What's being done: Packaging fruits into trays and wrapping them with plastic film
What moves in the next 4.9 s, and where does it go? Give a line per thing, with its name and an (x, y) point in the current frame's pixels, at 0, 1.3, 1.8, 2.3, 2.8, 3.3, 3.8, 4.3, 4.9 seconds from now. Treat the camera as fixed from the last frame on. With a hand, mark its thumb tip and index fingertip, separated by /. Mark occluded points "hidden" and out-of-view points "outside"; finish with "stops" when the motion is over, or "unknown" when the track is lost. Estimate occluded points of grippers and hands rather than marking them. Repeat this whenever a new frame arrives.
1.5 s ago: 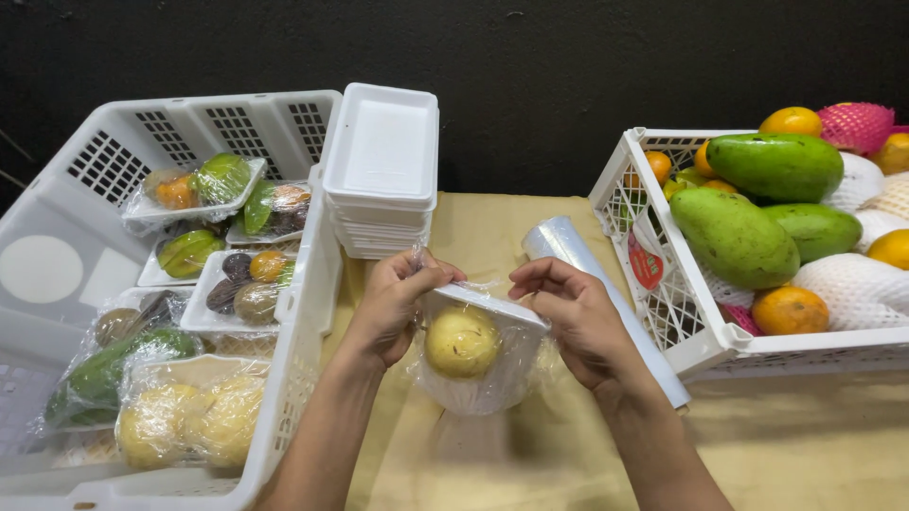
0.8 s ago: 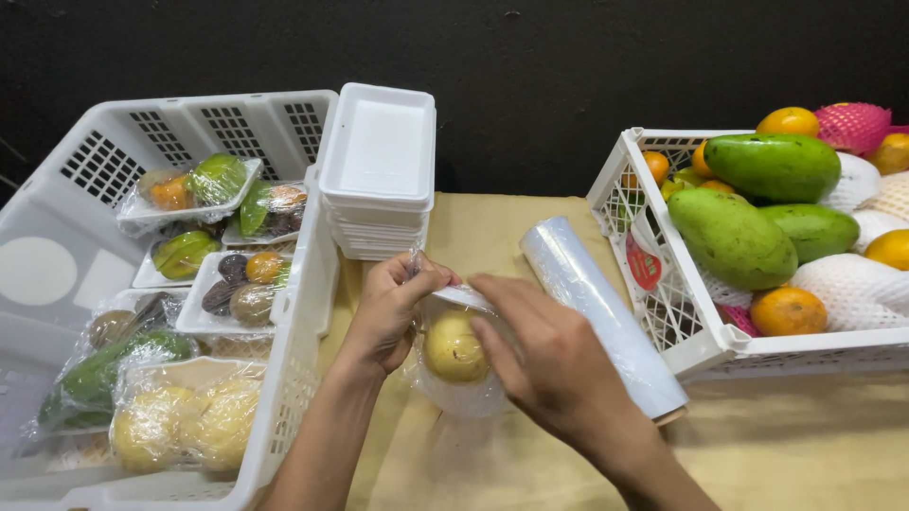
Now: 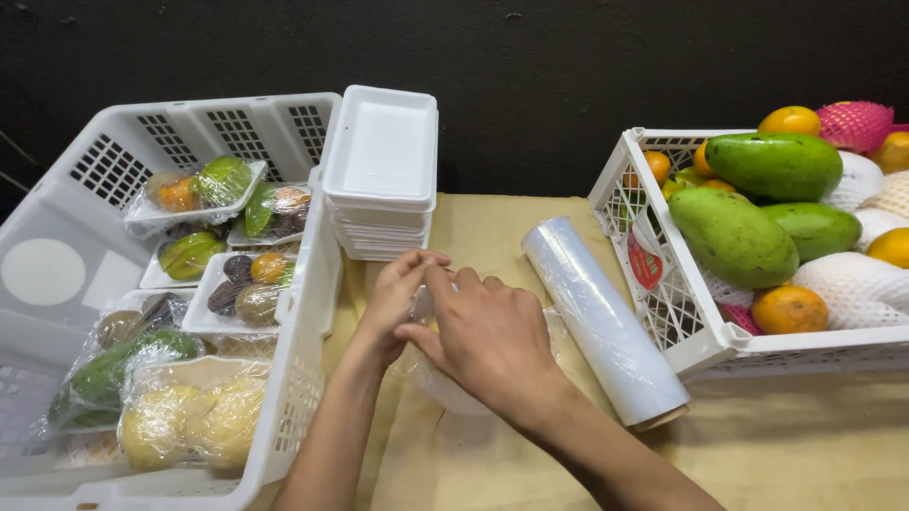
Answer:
film-wrapped tray with two pears: (462, 362) (485, 352) (481, 359) (480, 358) (483, 352) (488, 346) (496, 343) (477, 341) (479, 304)
left hand: (438, 265)/(441, 263) (455, 320)/(453, 327) (464, 337)/(461, 332) (437, 317)/(442, 322) (440, 304)/(450, 289) (435, 298)/(457, 284) (436, 299)/(460, 291) (437, 295)/(450, 287) (372, 300)/(393, 280)
right hand: (400, 333)/(439, 278) (517, 334)/(510, 302) (500, 325)/(504, 332) (511, 315)/(511, 321) (514, 313)/(504, 298) (541, 307)/(516, 291) (558, 290)/(534, 265) (455, 353)/(463, 295) (465, 344)/(496, 248)

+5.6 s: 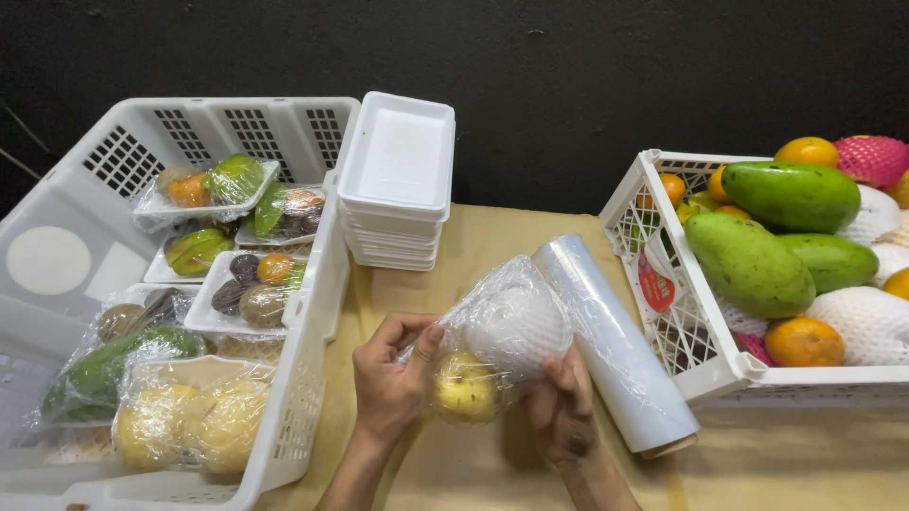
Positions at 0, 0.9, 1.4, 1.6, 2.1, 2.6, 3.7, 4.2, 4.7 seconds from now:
film-wrapped tray with two pears: (497, 341) (490, 402) (496, 404) (493, 409) (488, 405) (489, 405) (490, 400) (485, 395) (476, 373)
left hand: (441, 330)/(440, 327) (476, 385)/(467, 367) (462, 385)/(454, 382) (465, 365)/(456, 364) (469, 363)/(459, 365) (460, 350)/(455, 359) (438, 350)/(466, 350) (453, 359)/(465, 359) (394, 315)/(409, 350)
right hand: (548, 363)/(538, 312) (516, 364)/(509, 350) (514, 373)/(511, 364) (509, 370)/(515, 368) (524, 333)/(529, 340) (526, 333)/(524, 326) (519, 322)/(499, 346) (524, 322)/(530, 351) (544, 315)/(496, 307)

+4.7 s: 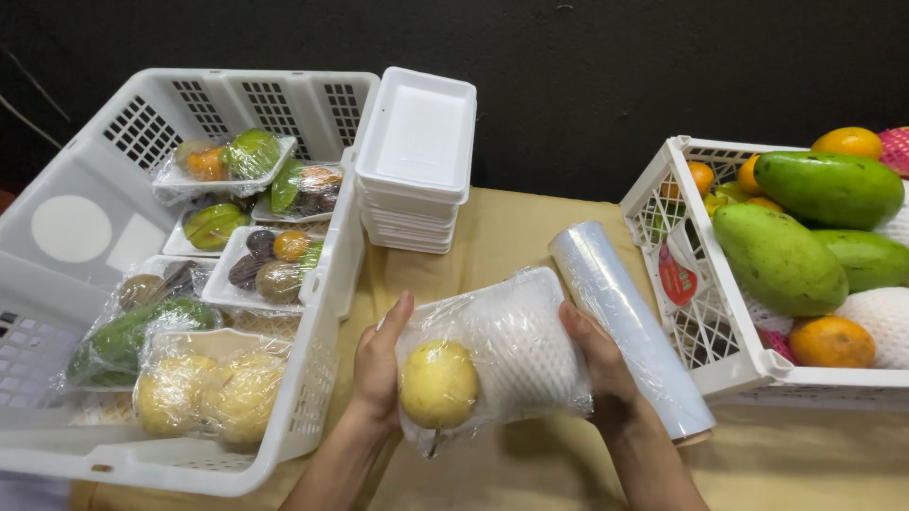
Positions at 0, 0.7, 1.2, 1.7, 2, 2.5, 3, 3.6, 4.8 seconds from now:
film-wrapped tray with two pears: (491, 358) (414, 293) (119, 136) (186, 206) (191, 229) stops
white foam tray: (419, 132) (419, 132) (419, 132) (419, 132) (419, 132) (419, 132) (419, 132) (423, 122) (506, 313)
left hand: (410, 297)/(424, 332) (369, 324)/(375, 281) (49, 103)/(69, 108) (152, 187)/(140, 198) (155, 216)/(151, 215) (132, 200)/(94, 181) (425, 208)/(418, 130) (403, 174)/(409, 164) (421, 343)/(399, 293)
right hand: (564, 303)/(514, 292) (540, 299)/(536, 240) (513, 303)/(507, 270) (487, 319)/(482, 301) (487, 323)/(480, 307) (486, 320)/(478, 309) (477, 196)/(487, 158) (471, 173)/(474, 143) (563, 287)/(555, 276)

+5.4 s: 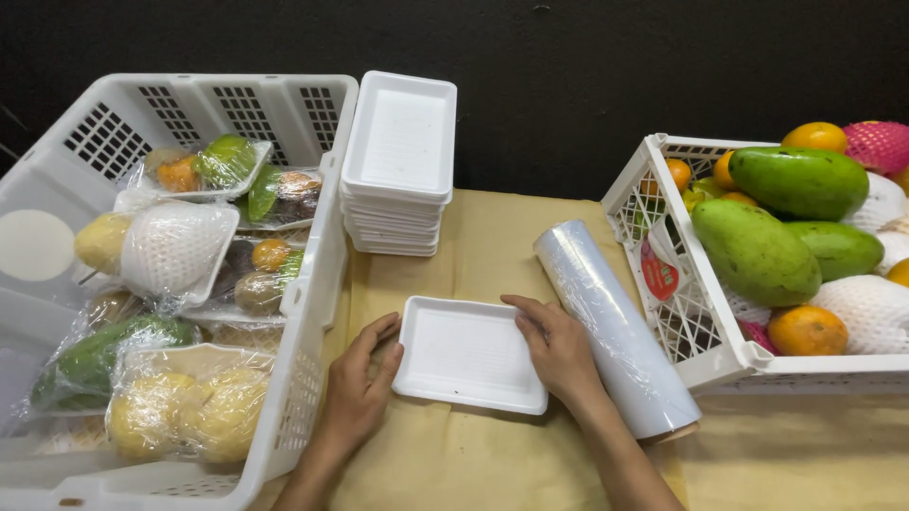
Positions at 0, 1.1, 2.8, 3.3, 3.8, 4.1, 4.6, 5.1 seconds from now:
apple in pink foam net: (876, 146) (876, 146) (883, 140) (885, 120) (888, 75) (653, 215) (510, 269) (499, 290)
left hand: (398, 348)/(394, 317) (463, 408)/(444, 339) (543, 317)/(554, 308) (538, 326)/(540, 310) (577, 341)/(575, 285) (620, 328)/(561, 173) (544, 314)/(502, 225) (488, 319)/(471, 245)
right hand: (521, 318)/(506, 299) (532, 345)/(534, 297) (887, 163)/(900, 100) unknown

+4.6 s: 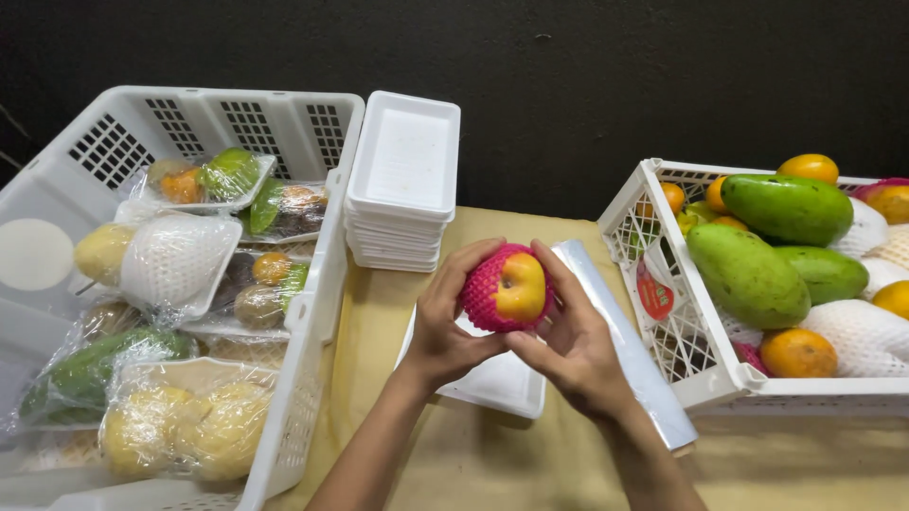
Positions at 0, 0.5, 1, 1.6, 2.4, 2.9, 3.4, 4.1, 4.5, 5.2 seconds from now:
apple in pink foam net: (506, 288) (496, 308) (485, 310) (481, 314) (448, 328) (444, 335) stops
large orange: (798, 353) (798, 353) (798, 353) (798, 353) (798, 353) (798, 353) (798, 353) (798, 353) (793, 363) (851, 331)
left hand: (538, 332)/(498, 245) (483, 337)/(467, 263) (452, 299)/(472, 270) (510, 356)/(467, 268) (456, 372)/(437, 301) (452, 385)/(445, 302) (453, 377)/(452, 301) (461, 372)/(459, 307) stops
right hand: (504, 341)/(536, 246) (510, 318)/(525, 266) (499, 323)/(511, 270) (510, 310)/(501, 276) (463, 365)/(462, 289) (461, 370)/(456, 305) (493, 419)/(492, 327) unknown

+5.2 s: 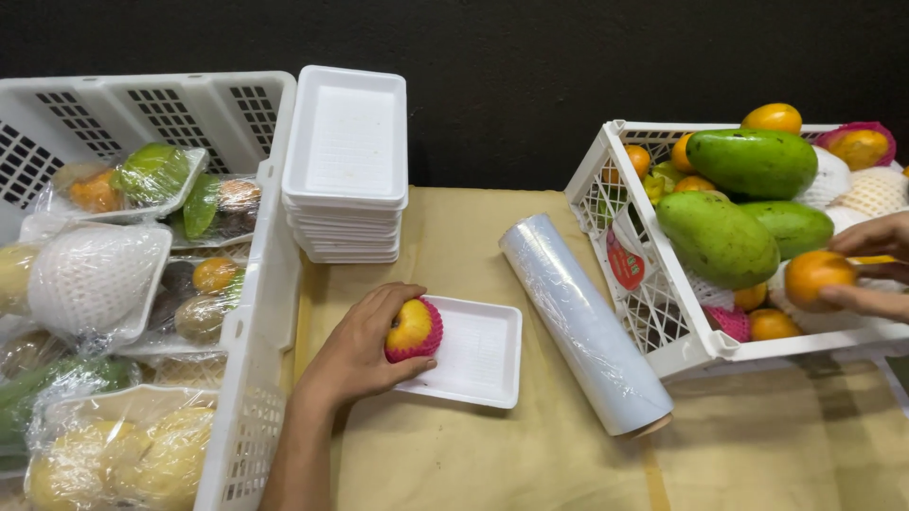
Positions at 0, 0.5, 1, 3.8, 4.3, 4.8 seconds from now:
large orange: (820, 280) (869, 225) (876, 250) hidden (789, 299) (789, 299)
pear in white foam net and paper: (824, 309) (824, 309) (824, 309) hidden (409, 377) (418, 355)
left hand: (432, 363)/(423, 296) (431, 366)/(426, 293) (437, 360)/(428, 294) (434, 358)/(434, 283) (429, 381)/(439, 308) (419, 369)/(429, 302)
right hand: (830, 302)/(845, 248) (890, 204)/(860, 238) (841, 256)/(845, 259) unknown

